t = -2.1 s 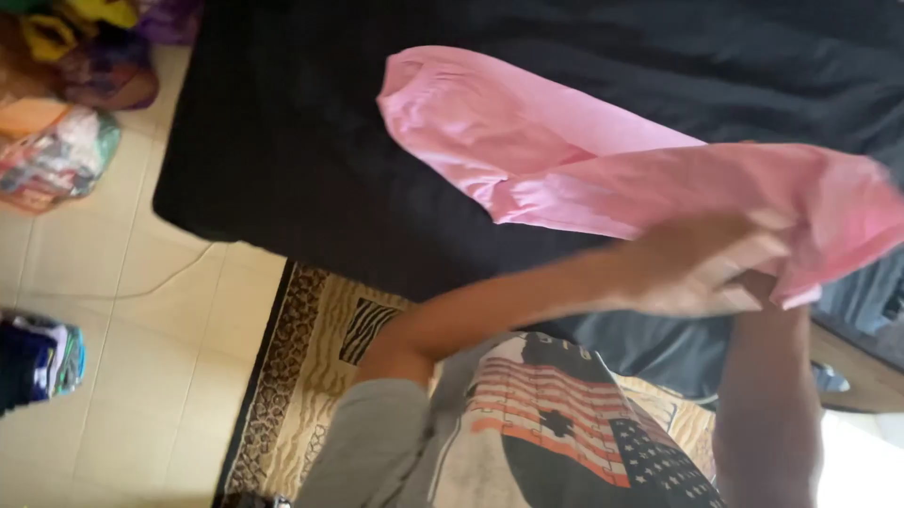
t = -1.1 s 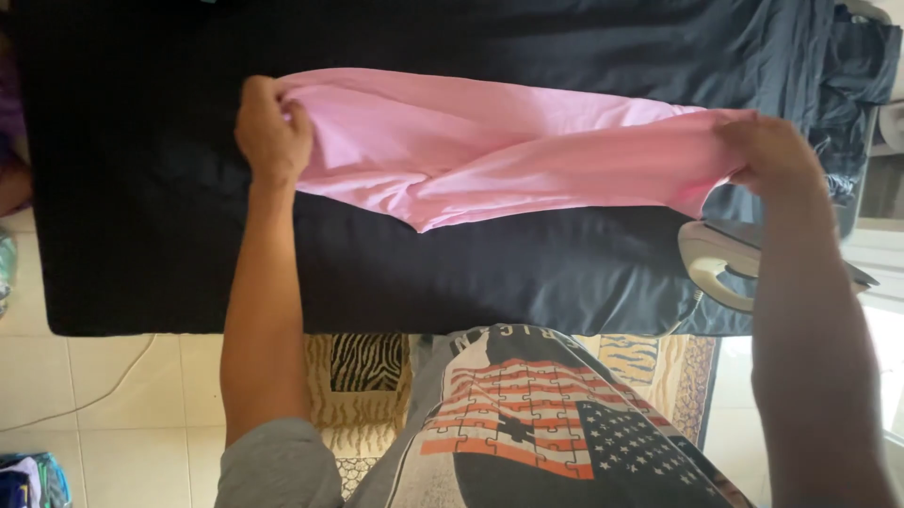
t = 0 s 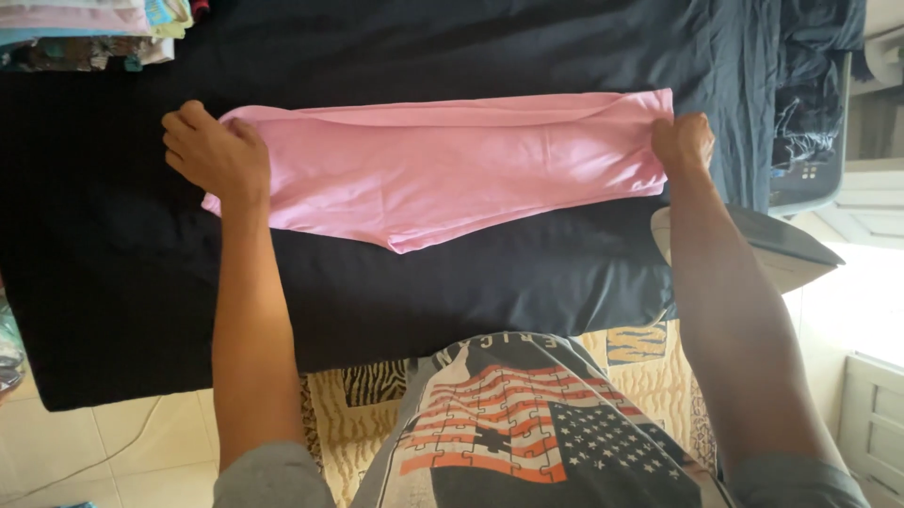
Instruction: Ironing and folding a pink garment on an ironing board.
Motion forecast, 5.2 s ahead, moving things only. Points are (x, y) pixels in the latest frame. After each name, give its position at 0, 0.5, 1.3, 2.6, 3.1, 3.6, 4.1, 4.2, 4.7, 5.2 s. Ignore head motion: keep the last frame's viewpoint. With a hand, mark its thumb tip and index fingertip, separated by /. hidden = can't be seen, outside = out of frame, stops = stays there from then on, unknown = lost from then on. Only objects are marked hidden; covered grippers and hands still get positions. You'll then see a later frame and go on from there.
pink pants: (445, 167) (443, 162) (458, 152) (438, 159) (431, 157) (430, 144) (435, 141) (434, 142) (437, 140) (422, 148)
left hand: (233, 131)/(201, 118) (435, 133)/(428, 126) (448, 92)/(442, 77) (392, 233)/(378, 234) (267, 150)/(226, 119) (263, 140)/(215, 109) (261, 134)/(210, 102) (238, 125)/(196, 99) (234, 110)/(215, 115) (325, 176)/(274, 141)
right hand: (665, 125)/(671, 136) (651, 128)/(691, 120) (666, 103)/(683, 88) (637, 161)/(647, 166) (643, 108)/(653, 107) (648, 88)/(651, 94) (659, 75)/(660, 85) (657, 71)/(667, 70) (648, 73)/(674, 73) (589, 118)/(632, 109)

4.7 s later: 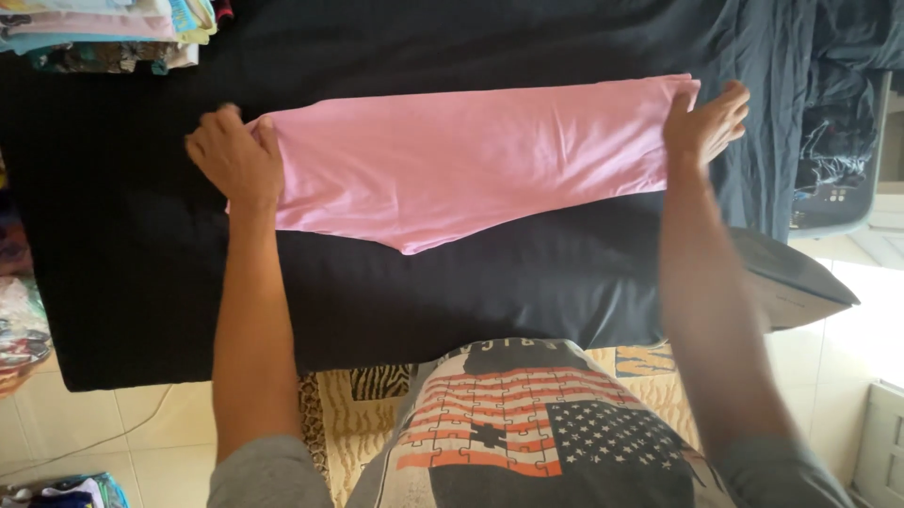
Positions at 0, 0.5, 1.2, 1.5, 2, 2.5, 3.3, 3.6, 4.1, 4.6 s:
pink pants: (466, 162) (453, 183) stops
cream and purple clothes iron: (777, 282) (777, 282) (751, 265) (664, 232) (494, 179) (528, 192) (621, 182) (643, 185) (684, 192) (393, 240)
left hand: (267, 124)/(248, 129) (352, 189)/(304, 155) (350, 184)/(305, 154) (405, 200)/(375, 162) (415, 186)/(386, 144) (311, 185)/(256, 162) (308, 183)/(254, 161) (306, 183)/(252, 160) (311, 191)/(255, 164) (283, 194)/(257, 172)
right hand: (684, 93)/(711, 95) (620, 137)/(665, 130) (725, 279)/(757, 292) (670, 218)/(677, 224) (500, 145)/(508, 111) (547, 169)/(553, 134) (639, 168)/(646, 136) (662, 171)/(672, 142) (690, 184)/(701, 151) (417, 228)/(403, 178)

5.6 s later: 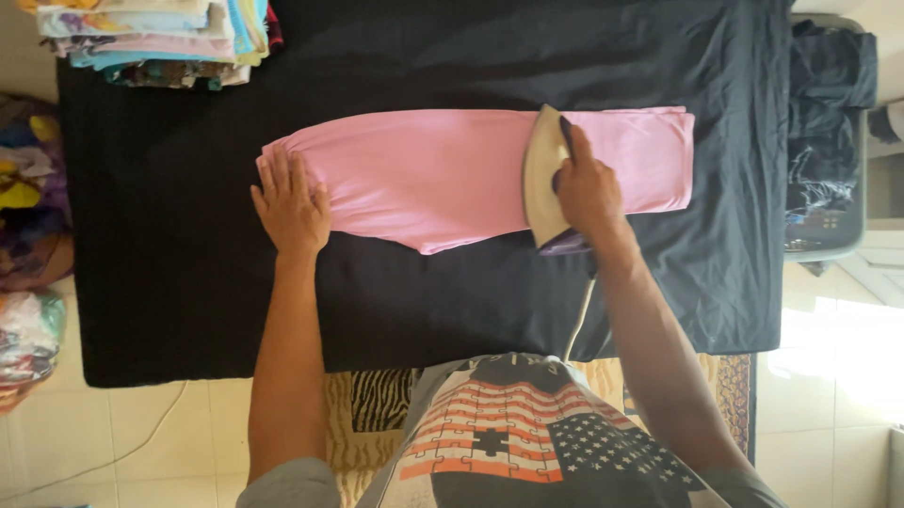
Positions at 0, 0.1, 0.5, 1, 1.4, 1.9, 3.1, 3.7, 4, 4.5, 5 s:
pink pants: (473, 174) (473, 174) (473, 174) (473, 174) (499, 137) (482, 148) (412, 174) (420, 182) (425, 177) (428, 175) (435, 157)
cream and purple clothes iron: (555, 181) (578, 182) (670, 185) (700, 234) (708, 219) (703, 229) (663, 239) (685, 242) stops
left hand: (323, 186)/(297, 154) (321, 187)/(295, 155) (319, 186)/(293, 154) (485, 166)/(469, 123) (657, 179)/(658, 172) (497, 176)/(492, 165) (461, 169)/(464, 178) (455, 156)/(437, 165) (440, 162)/(426, 142) (452, 170)/(441, 133) (483, 171)/(467, 121)
right hand: (567, 163)/(572, 130) (593, 165)/(599, 131) (694, 170)/(702, 141) (732, 226)/(747, 196) (734, 208)/(748, 185) (730, 223)/(749, 192) (673, 241)/(684, 200) (578, 205)/(599, 170) (528, 218)/(537, 183) (544, 210)/(565, 179) (520, 210)/(545, 171)

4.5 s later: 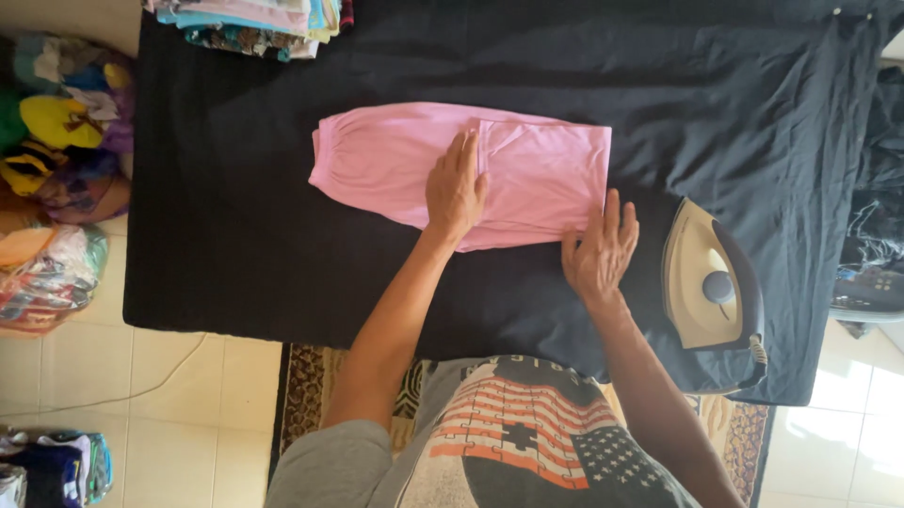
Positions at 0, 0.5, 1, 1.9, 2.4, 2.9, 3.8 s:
cream and purple clothes iron: (712, 279) (712, 279) (712, 279) hidden hidden (719, 262) (580, 195)
left hand: (484, 173)/(479, 135) (514, 178)/(506, 126) (591, 183)/(611, 143) (656, 297)/(658, 318) (684, 349)/(675, 379) (557, 168)/(556, 115) (505, 181)/(490, 135)
right hand: (571, 226)/(596, 198) (546, 222)/(577, 187) (540, 231)/(582, 200) outside (647, 9)/(632, 15) (729, 246)/(766, 245) (582, 173)/(591, 145)

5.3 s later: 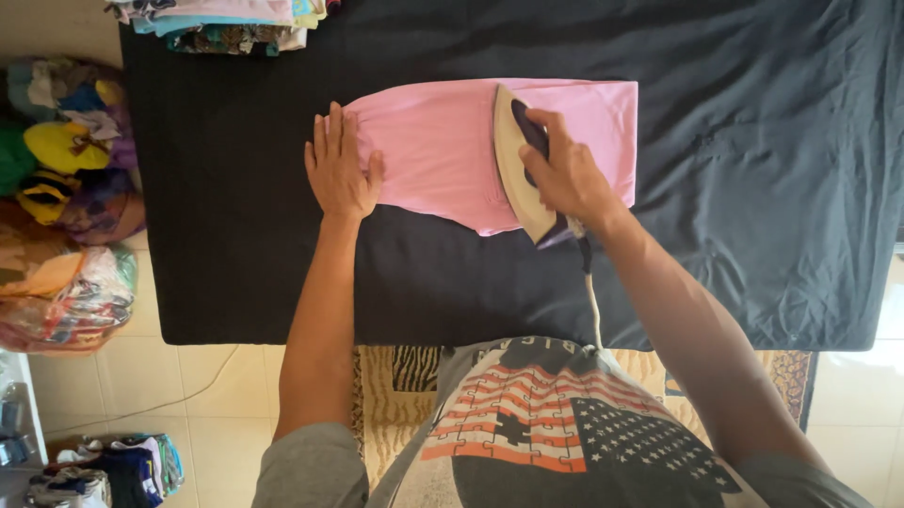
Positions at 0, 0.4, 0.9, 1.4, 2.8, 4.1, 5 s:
cream and purple clothes iron: (530, 167) (515, 159) (503, 153) (555, 156) (558, 165) (643, 151) (639, 169)
right hand: (529, 148)/(532, 117) (510, 137)/(515, 104) (501, 132)/(505, 95) (552, 130)/(561, 96) (559, 135)/(567, 99) (660, 128)/(668, 103) (649, 144)/(660, 118)

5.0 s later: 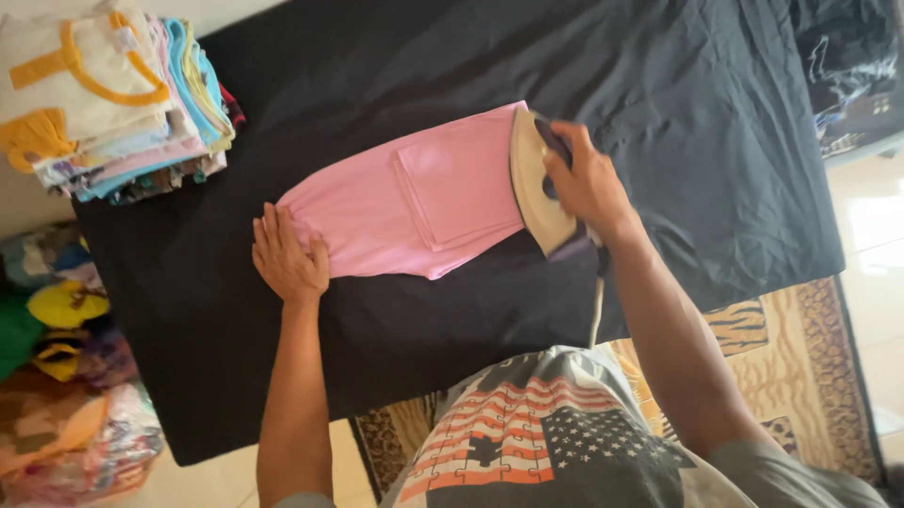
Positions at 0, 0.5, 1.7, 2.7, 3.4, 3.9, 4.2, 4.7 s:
cream and purple clothes iron: (548, 183) (529, 184) (495, 200) (468, 227) (464, 223) (459, 219) (455, 219) (438, 208)
right hand: (546, 161)/(550, 134) (530, 165)/(533, 139) (491, 179)/(493, 156) (456, 214)/(458, 185) (452, 198)/(455, 171) (448, 198)/(450, 169) (442, 210)/(445, 176) (427, 193)/(426, 161)

